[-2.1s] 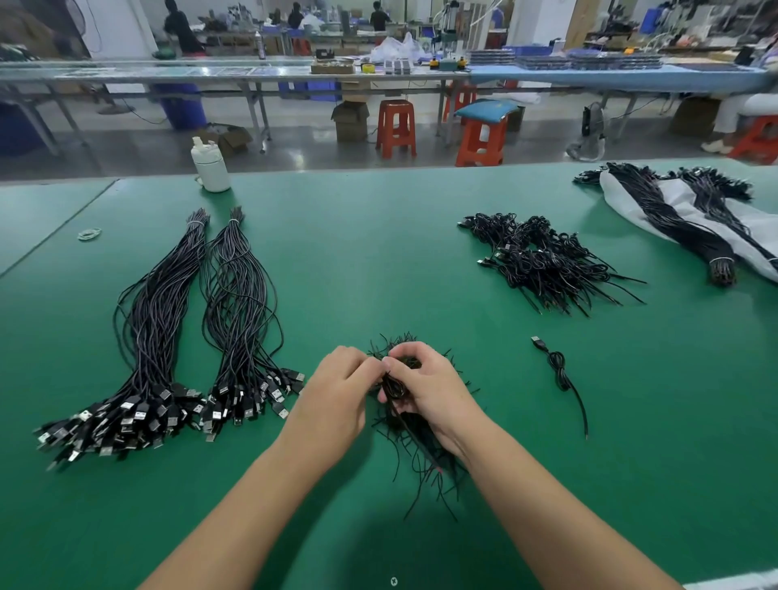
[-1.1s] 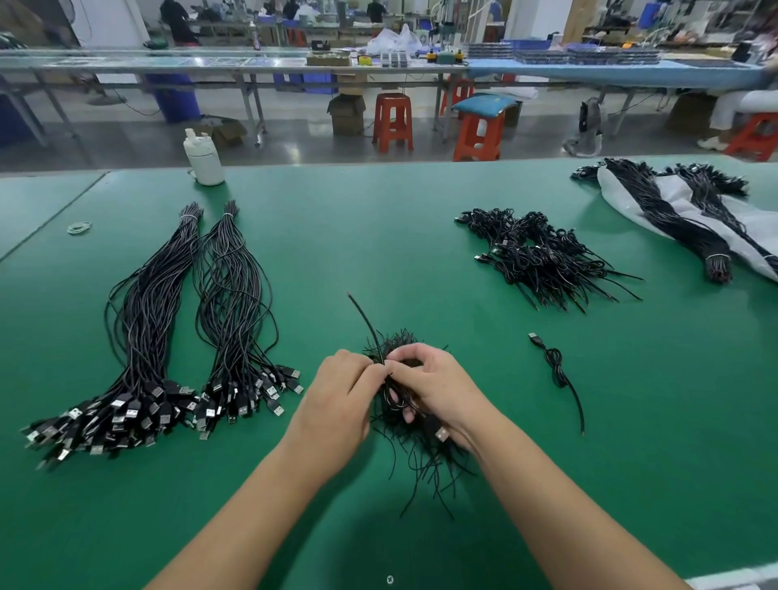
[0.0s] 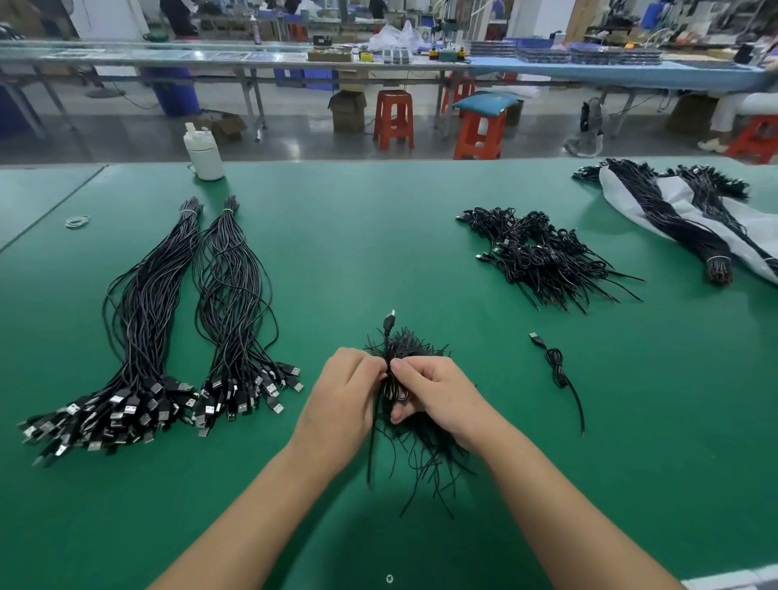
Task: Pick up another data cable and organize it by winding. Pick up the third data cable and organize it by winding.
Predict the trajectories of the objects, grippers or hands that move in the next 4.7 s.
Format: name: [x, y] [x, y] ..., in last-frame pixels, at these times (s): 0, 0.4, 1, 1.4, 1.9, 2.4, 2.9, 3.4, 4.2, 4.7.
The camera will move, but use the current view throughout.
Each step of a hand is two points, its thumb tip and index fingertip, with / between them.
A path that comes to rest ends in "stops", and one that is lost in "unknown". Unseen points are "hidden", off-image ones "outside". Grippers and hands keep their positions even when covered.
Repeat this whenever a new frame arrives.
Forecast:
black USB data cable: [389, 380] [509, 366] [541, 360] [553, 374] stops
black USB data cable: hidden hidden hidden hidden hidden [278, 376] [330, 391] [358, 390] [336, 376] [362, 391]
left hand: [374, 372]/[377, 374] [318, 404]/[320, 384] [295, 417]/[302, 400] [264, 411]/[279, 360] [277, 377]/[279, 359] [275, 388]/[277, 379] [357, 395]/[358, 405] [360, 332]/[367, 340] [309, 310]/[354, 304] [349, 408]/[360, 439]
right hand: [388, 363]/[387, 391] [503, 351]/[519, 374] [521, 353]/[541, 365] [489, 375]/[501, 401] [491, 374]/[501, 400] [491, 374]/[500, 401] [493, 370]/[501, 397] [368, 372]/[355, 398] [355, 394]/[357, 428] [379, 361]/[383, 388]

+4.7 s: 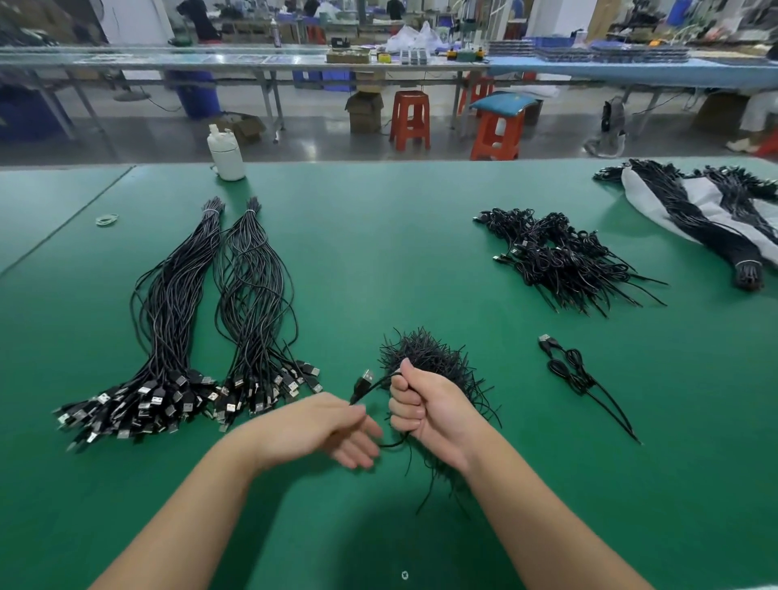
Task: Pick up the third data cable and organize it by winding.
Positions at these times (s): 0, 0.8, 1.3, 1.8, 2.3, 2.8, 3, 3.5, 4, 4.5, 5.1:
black USB data cable: [381, 389] [352, 398] [352, 384] [333, 402] [333, 395] [346, 394] [352, 395] [362, 421] [379, 412] [394, 421] [387, 430]
left hand: [367, 405]/[377, 436] [361, 375]/[385, 408] [353, 365]/[367, 375] [355, 382]/[373, 411] [326, 358]/[355, 361] [345, 353]/[366, 363] [360, 360]/[382, 373] [383, 395]/[407, 414] [392, 379]/[415, 398] [407, 390]/[421, 413] [400, 400]/[403, 427]
right hand: [398, 360]/[401, 387] [380, 385]/[390, 414] [361, 382]/[364, 405] [366, 373]/[374, 408] [344, 413]/[343, 438] [336, 415]/[340, 388] [341, 421]/[346, 388] [355, 442]/[371, 420] [368, 429]/[362, 396] [390, 438]/[404, 428] [380, 453]/[392, 431]

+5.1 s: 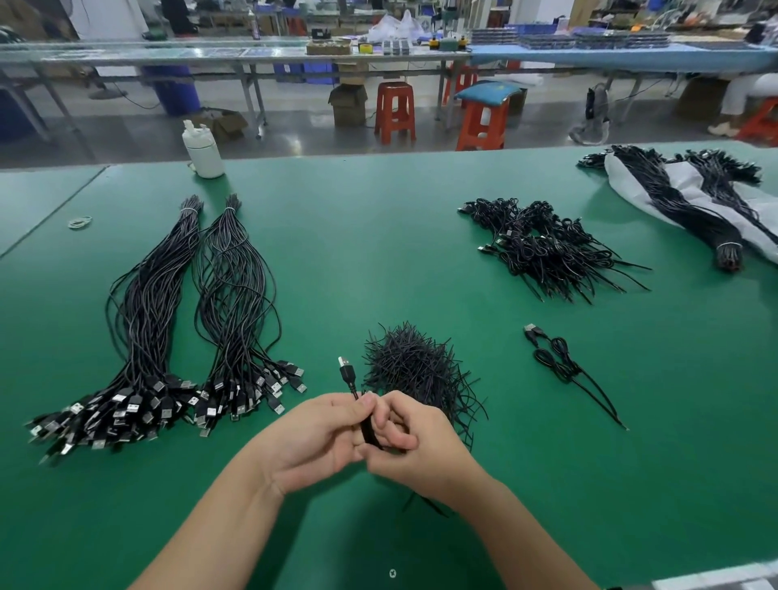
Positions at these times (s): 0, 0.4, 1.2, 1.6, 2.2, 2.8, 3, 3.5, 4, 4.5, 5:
black USB data cable: [368, 428] [367, 430] [368, 399] [368, 393] [376, 383] [405, 374] [430, 366] [416, 384] [414, 388] [391, 391] [394, 398]
black twist tie: hidden hidden hidden hidden hidden hidden hidden [387, 428] [338, 392] [383, 388] [385, 384]
left hand: [381, 398]/[384, 424] [377, 414]/[386, 448] [378, 378]/[371, 411] [385, 380]/[364, 376] [383, 378]/[378, 383] [391, 374]/[387, 372] [378, 421]/[376, 414] [387, 425]/[383, 421] [324, 391]/[332, 385] [379, 391]/[387, 394] [376, 405]/[394, 405]
right hand: [363, 451]/[375, 429] [362, 456]/[371, 436] [370, 406]/[373, 411] [381, 398]/[377, 396] [381, 390]/[365, 405] [412, 368]/[408, 392] [430, 365]/[427, 389] [418, 385]/[418, 410] [415, 382]/[408, 405] [395, 384]/[393, 409] [389, 392]/[395, 417]

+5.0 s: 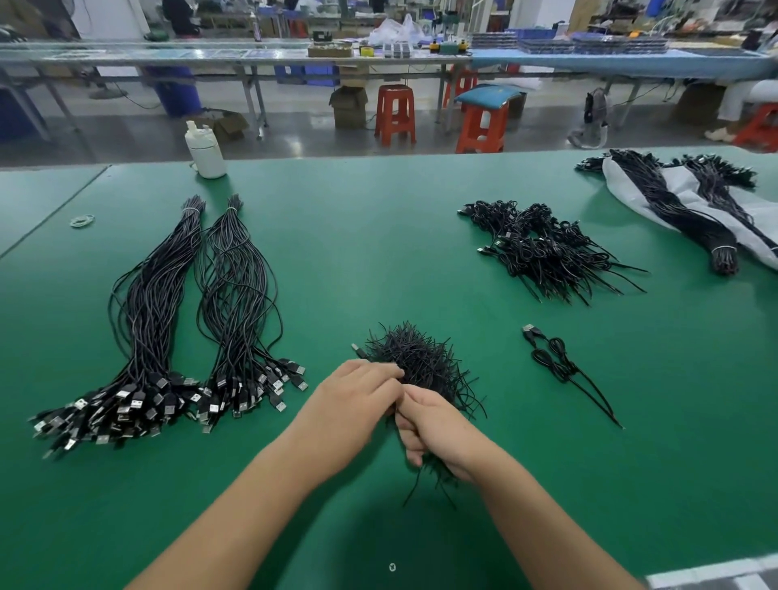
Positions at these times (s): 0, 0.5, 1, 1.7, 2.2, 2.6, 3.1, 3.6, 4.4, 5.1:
black USB data cable: [395, 395] [386, 391] [378, 400] [375, 412] [378, 391] [390, 381] [386, 368] [384, 388] [385, 379] [391, 367]
black twist tie: [386, 381] [387, 378] [382, 390] [376, 378] [372, 369] [381, 375] [376, 366] [383, 376] [385, 372] [379, 371]
left hand: [377, 401]/[394, 402] [378, 377]/[388, 382] [383, 372]/[374, 397] [375, 394]/[371, 402] [371, 375]/[372, 382] [371, 369]/[373, 376] [366, 363]/[370, 373] [372, 373]/[373, 377] [369, 362]/[373, 371] [370, 375]/[374, 375]
right hand: [389, 389]/[395, 414] [383, 397]/[397, 415] [388, 404]/[406, 421] [376, 407]/[387, 398] [393, 378]/[387, 369] [391, 363]/[398, 356] [383, 378]/[371, 364] [384, 369]/[373, 381] [387, 368]/[384, 387] [390, 378]/[376, 372]

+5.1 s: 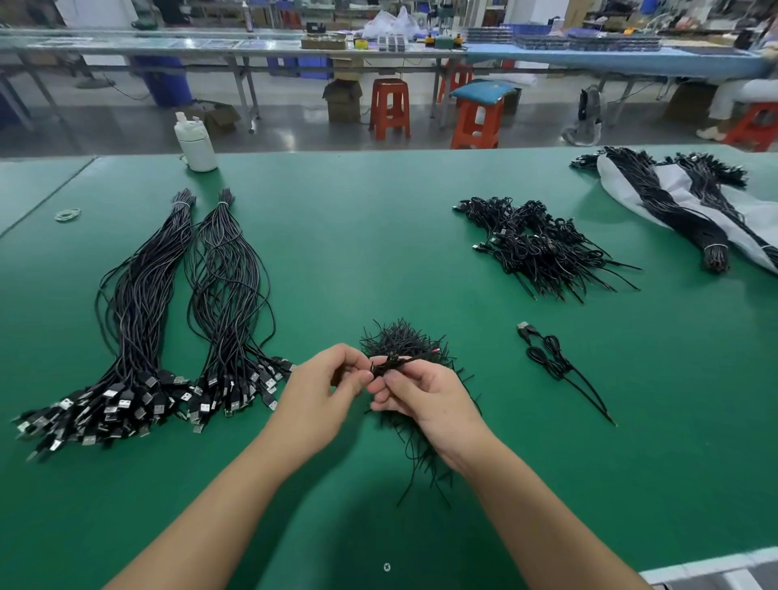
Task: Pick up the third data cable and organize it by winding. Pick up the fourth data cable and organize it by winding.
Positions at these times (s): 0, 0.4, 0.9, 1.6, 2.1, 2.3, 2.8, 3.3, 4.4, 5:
black USB data cable: [385, 366] [388, 392] [387, 369] [440, 353] [526, 345] [523, 352] [532, 358] stops
black USB data cable: hidden hidden hidden hidden hidden hidden hidden [255, 368] [374, 356] [375, 362]
left hand: [364, 374]/[368, 375] [351, 393]/[372, 388] [364, 370]/[366, 375] [344, 363]/[345, 354] [286, 399]/[293, 383] [283, 402]/[292, 385] [272, 383]/[263, 375] [245, 380]/[251, 374] [378, 346]/[380, 319] [374, 337]/[406, 332]
right hand: [385, 377]/[370, 371] [381, 372]/[380, 359] [378, 381]/[367, 369] [430, 348]/[434, 371] [526, 352]/[534, 337] [490, 350]/[498, 343] [478, 360]/[475, 361] [476, 362]/[475, 362] [382, 356]/[358, 384] [378, 356]/[361, 385]

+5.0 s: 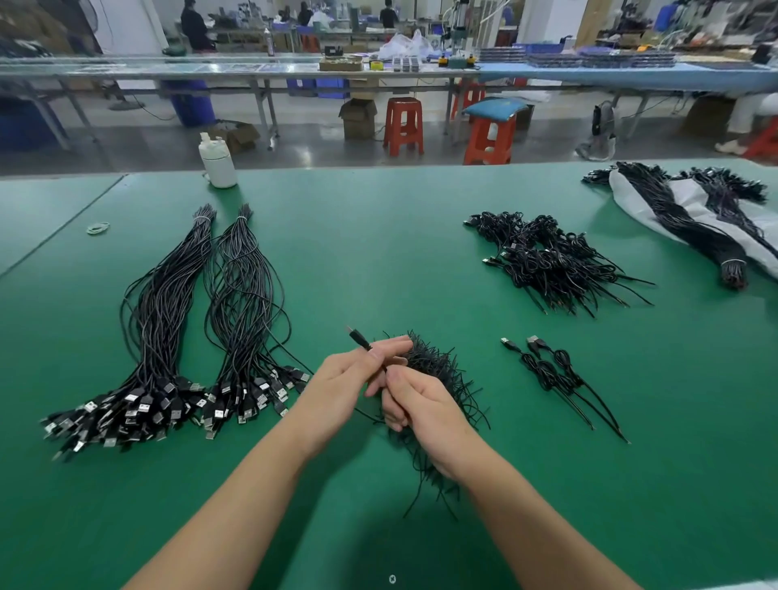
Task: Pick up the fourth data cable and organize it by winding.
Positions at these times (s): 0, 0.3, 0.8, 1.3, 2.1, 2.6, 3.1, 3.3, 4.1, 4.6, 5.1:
black USB data cable: [383, 371] [377, 378] [341, 400] [341, 439] [344, 421] [318, 370] [336, 373] [330, 381] [351, 408] [359, 395] [352, 404]
left hand: [382, 347]/[414, 343] [377, 352]/[418, 355] [327, 318]/[336, 345] [341, 443]/[327, 484] [354, 410]/[356, 453] [315, 329]/[350, 338] [337, 371]/[350, 389] [327, 355]/[353, 361] [364, 370]/[387, 401] [348, 378]/[339, 402] [359, 394]/[358, 403]
right hand: [386, 366]/[369, 394] [378, 378]/[365, 405] [358, 385]/[370, 421] [346, 429]/[362, 460] [373, 391]/[376, 421] [349, 414]/[353, 448] [370, 374]/[363, 399] [359, 401]/[352, 428] [343, 428]/[357, 412] [355, 410]/[357, 393] [354, 419]/[348, 411]

